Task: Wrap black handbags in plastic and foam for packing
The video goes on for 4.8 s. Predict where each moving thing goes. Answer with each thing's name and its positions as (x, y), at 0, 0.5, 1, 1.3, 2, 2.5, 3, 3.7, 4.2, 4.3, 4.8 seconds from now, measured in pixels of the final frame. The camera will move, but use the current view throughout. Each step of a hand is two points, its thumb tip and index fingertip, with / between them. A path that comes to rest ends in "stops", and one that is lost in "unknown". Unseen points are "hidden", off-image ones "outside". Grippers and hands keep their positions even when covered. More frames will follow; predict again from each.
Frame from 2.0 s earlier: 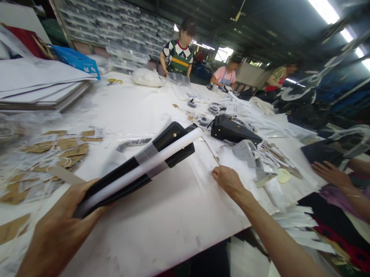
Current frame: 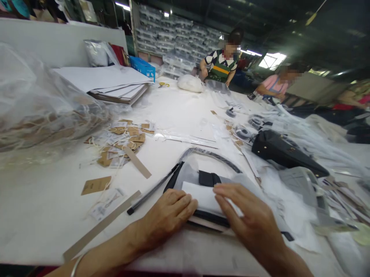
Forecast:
black handbag with white foam padding: (219, 197) (210, 195) (210, 195) (211, 196) (212, 198) (207, 191) (203, 191) (202, 192) (203, 195) (204, 195) (211, 199)
translucent plastic strip: hidden (192, 163) (196, 164) (194, 169) (189, 165) (186, 158) (186, 155) (188, 157) (183, 164) (181, 175) (183, 185)
left hand: (191, 213)/(199, 204) (190, 212)/(198, 204) (190, 213)/(198, 204) (192, 215)/(200, 208) (193, 219)/(200, 211) (187, 211)/(196, 202) (186, 207)/(193, 199) (187, 207)/(192, 200) (186, 207)/(190, 202) (186, 207)/(189, 202) (183, 215)/(191, 205)
right hand: (219, 201)/(212, 197) (198, 165)/(194, 162) (195, 163)/(203, 168) (196, 172)/(200, 169) (190, 161)/(189, 170) (184, 161)/(188, 160) (184, 162)/(189, 153) (185, 159)/(189, 161) (181, 167)/(178, 164) (183, 175)/(177, 171) (187, 184)/(182, 183)

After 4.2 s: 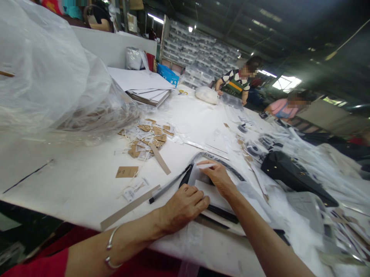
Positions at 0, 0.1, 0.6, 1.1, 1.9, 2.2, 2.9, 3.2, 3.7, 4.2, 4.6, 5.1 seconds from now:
black handbag with white foam padding: (220, 197) (220, 197) (226, 202) (226, 204) (224, 197) (226, 201) (227, 203) (227, 202) (228, 205) (227, 206) (226, 205) (223, 203)
translucent plastic strip: (202, 167) (200, 176) (203, 184) (204, 199) (208, 190) (205, 197) (203, 216) (203, 219) (202, 220) (205, 219) (201, 231) (201, 205)
left hand: (203, 204)/(206, 201) (203, 205)/(206, 202) (200, 211)/(207, 204) (196, 211)/(202, 203) (193, 210)/(203, 201) (196, 212)/(207, 203) (194, 207)/(205, 205) (192, 207)/(203, 204) (192, 214)/(202, 210) (202, 215)/(204, 214) (201, 213)/(198, 214) (199, 231)/(202, 217)
right hand: (201, 169)/(198, 166) (202, 176)/(197, 172) (207, 185)/(203, 183) (209, 216)/(204, 218) (216, 196)/(216, 197) (203, 234)/(196, 232) (201, 257)/(190, 256) (205, 276)/outside (211, 260)/(203, 262) (219, 229)/(212, 228) (207, 269)/(203, 273) (208, 208)/(204, 209)

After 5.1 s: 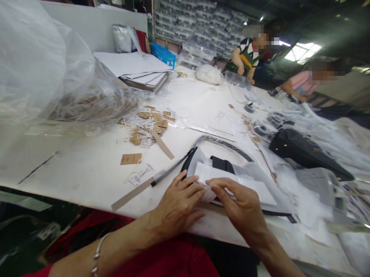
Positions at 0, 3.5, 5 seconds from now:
black handbag with white foam padding: (228, 182) (230, 183) (219, 178)
translucent plastic strip: (205, 185) (206, 174) (201, 172)
left hand: (205, 208)/(207, 195) (207, 198)/(215, 187) (207, 194)/(214, 185)

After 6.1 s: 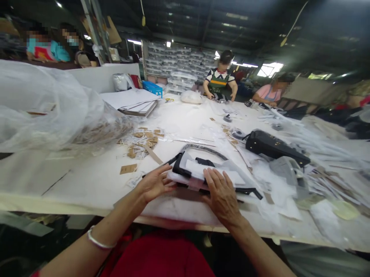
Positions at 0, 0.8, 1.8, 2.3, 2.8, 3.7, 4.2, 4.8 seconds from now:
black handbag with white foam padding: (208, 174) (317, 133) (274, 172) hidden hidden (219, 192) (236, 159) (202, 191)
translucent plastic strip: (195, 174) (338, 95) (263, 168) (226, 187) (219, 193) (220, 177) (230, 153) (182, 185)
left hand: (174, 164)/(176, 165) (169, 169)/(172, 169) (193, 165)/(202, 164) (183, 176)/(186, 177) (182, 180)/(185, 184) (178, 166)/(180, 160) (165, 165)/(167, 160) (157, 166)/(157, 157)
right hand: (203, 190)/(203, 170) (348, 123)/(355, 119) (299, 183)/(291, 161) unknown

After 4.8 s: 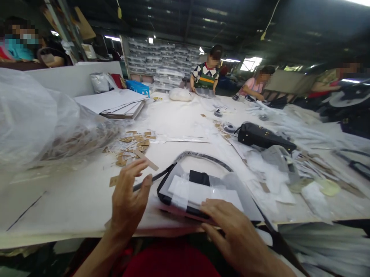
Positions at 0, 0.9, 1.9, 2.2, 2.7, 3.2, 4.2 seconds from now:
black handbag with white foam padding: (203, 195) (200, 191) (206, 197) (208, 200) (209, 201) (206, 203) (202, 202)
left hand: (151, 176)/(150, 166) (179, 180)/(185, 179) (183, 184)/(181, 188) (186, 182)/(180, 188) (178, 185)/(179, 173) (185, 196)/(180, 193) (187, 199)/(183, 205)
right hand: (211, 219)/(201, 206) (203, 185)/(198, 185) (189, 189)/(182, 177) (187, 187)/(181, 180) (192, 188)/(181, 187) (191, 189)/(183, 190) (190, 179)/(183, 177)

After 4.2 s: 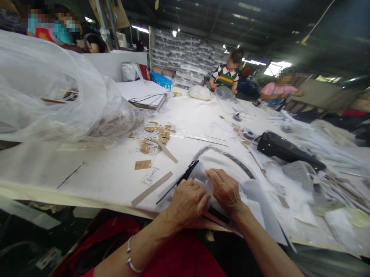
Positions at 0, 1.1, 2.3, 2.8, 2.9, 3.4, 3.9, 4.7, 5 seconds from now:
black handbag with white foam padding: (223, 200) (223, 198) (223, 192) (224, 193) (224, 193) (224, 192) (223, 196) (232, 204) (233, 204)
translucent plastic strip: (205, 185) (196, 195) (217, 160) (226, 160) (224, 161) (224, 152) (210, 198) (208, 206) (208, 225)
left hand: (208, 194)/(202, 199) (191, 196)/(199, 190) (190, 198)/(197, 196) (191, 198)/(197, 198) (193, 200)/(198, 202) (203, 206)/(208, 208) (204, 205)/(207, 205) (205, 202)/(209, 197) (207, 225)/(211, 198)

